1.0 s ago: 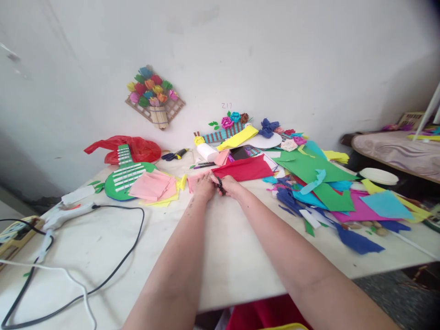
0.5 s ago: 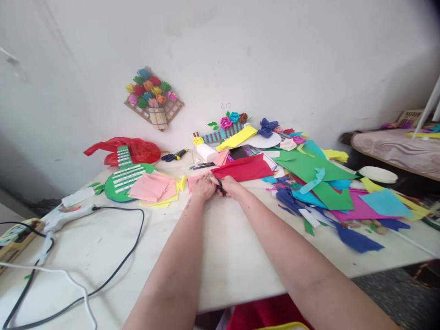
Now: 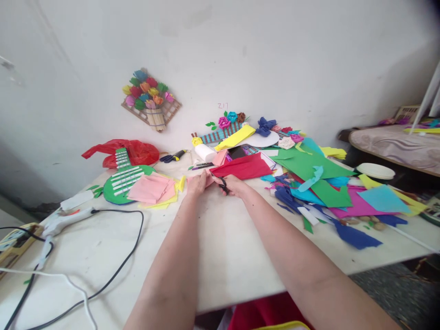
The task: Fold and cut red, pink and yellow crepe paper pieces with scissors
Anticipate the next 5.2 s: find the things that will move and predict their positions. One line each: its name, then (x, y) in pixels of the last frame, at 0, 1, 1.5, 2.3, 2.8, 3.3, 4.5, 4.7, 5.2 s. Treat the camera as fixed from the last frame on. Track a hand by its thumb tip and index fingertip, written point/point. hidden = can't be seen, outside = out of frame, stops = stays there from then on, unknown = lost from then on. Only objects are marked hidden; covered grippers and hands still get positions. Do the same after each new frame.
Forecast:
black-handled scissors: (221, 183) (227, 183) (229, 183) (226, 185) (229, 184) (231, 184) (225, 185) (227, 186) (239, 184)
pink crepe paper piece: (201, 181) hidden hidden (205, 193) (204, 192) (203, 192) (202, 192) stops
right hand: (212, 177)/(218, 185) (223, 178)/(223, 188) (227, 180)/(226, 189) (221, 179)/(225, 190) (225, 181)/(227, 192) (228, 179)/(229, 191) (218, 178)/(223, 192) (217, 184)/(226, 192) (232, 185)/(237, 189)

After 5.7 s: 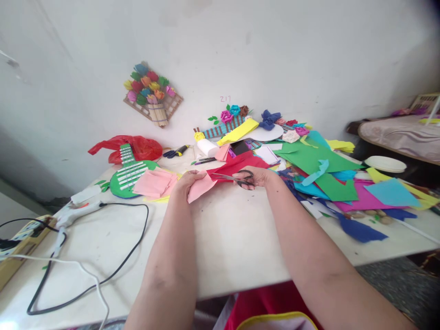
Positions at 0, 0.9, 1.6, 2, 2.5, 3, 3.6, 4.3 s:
black-handled scissors: (236, 179) (236, 181) (233, 180) (229, 181) (222, 181) stops
right hand: (234, 176)/(235, 184) (234, 181)/(237, 188) (230, 173)/(232, 187) (225, 173)/(228, 188) (218, 173)/(220, 187) (216, 176)/(220, 187) (218, 175)/(221, 188) (216, 173)/(216, 186)

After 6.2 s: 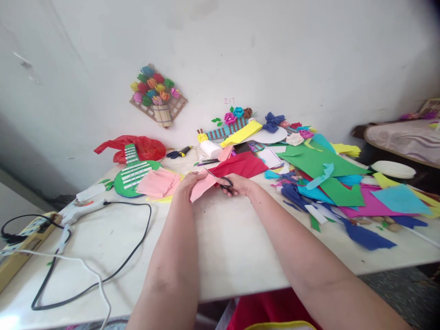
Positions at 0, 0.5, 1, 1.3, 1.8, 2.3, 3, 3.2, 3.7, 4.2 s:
black-handled scissors: (223, 183) (223, 183) (223, 184) (221, 184) (220, 184) (221, 184) (219, 181) (219, 181) (223, 177) (225, 170)
right hand: (214, 178)/(220, 187) (214, 179)/(220, 187) (215, 178)/(219, 187) (214, 177)/(218, 187) (213, 177)/(218, 187) (212, 178)/(217, 187) (214, 176)/(218, 186) (214, 176)/(217, 186) (216, 172)/(220, 181) (216, 174)/(220, 174)

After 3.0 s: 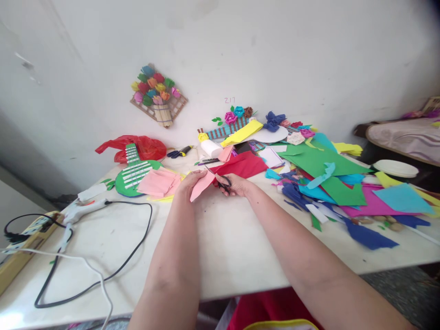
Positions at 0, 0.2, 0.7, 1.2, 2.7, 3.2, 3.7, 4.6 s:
black-handled scissors: (220, 181) (220, 180) (223, 177) (225, 170) (236, 167) (236, 168) (235, 166) (241, 161)
pink crepe paper piece: (201, 185) (201, 185) (202, 184) (208, 184) (213, 180) (209, 176) (156, 172) (161, 181)
left hand: (209, 172)/(209, 173) (209, 171)/(209, 174) (209, 172)/(207, 174) (208, 165)/(206, 168) (206, 172)/(204, 174) (198, 167)/(197, 168) (148, 176)/(145, 176) (206, 177)/(202, 179)
right hand: (215, 175)/(219, 185) (214, 175)/(218, 186) (217, 171)/(221, 180) (216, 174)/(221, 173) (229, 173)/(233, 168) (227, 171)/(231, 169) (227, 172)/(231, 170) (237, 165)/(240, 164)

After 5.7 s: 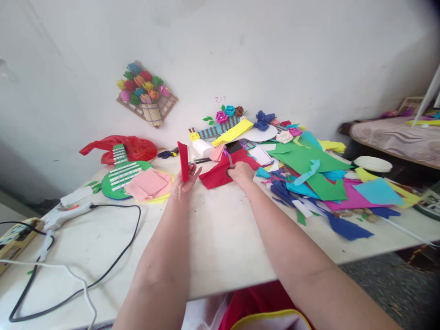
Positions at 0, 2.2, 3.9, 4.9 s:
black-handled scissors: (230, 163) (249, 173) stops
small red crepe paper piece: (184, 162) (177, 166) (187, 170) (204, 171)
left hand: (187, 166)/(186, 164) (179, 166)/(179, 165) (188, 169)/(189, 166) (196, 169)/(197, 166)

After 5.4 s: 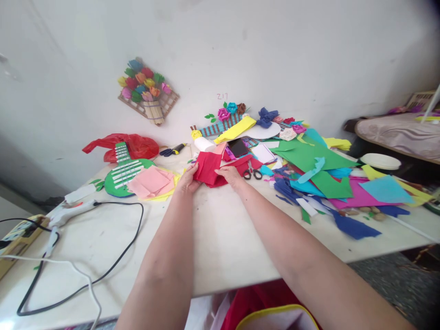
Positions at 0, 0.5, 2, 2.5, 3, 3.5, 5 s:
small red crepe paper piece: (208, 168) (209, 166) (214, 171) (214, 173) (214, 174) stops
left hand: (199, 164)/(199, 163) (200, 168)/(200, 163) (212, 171)/(205, 169) (212, 174)/(205, 171) (213, 175)/(207, 170) (203, 174)/(200, 170) (203, 175)/(207, 175)

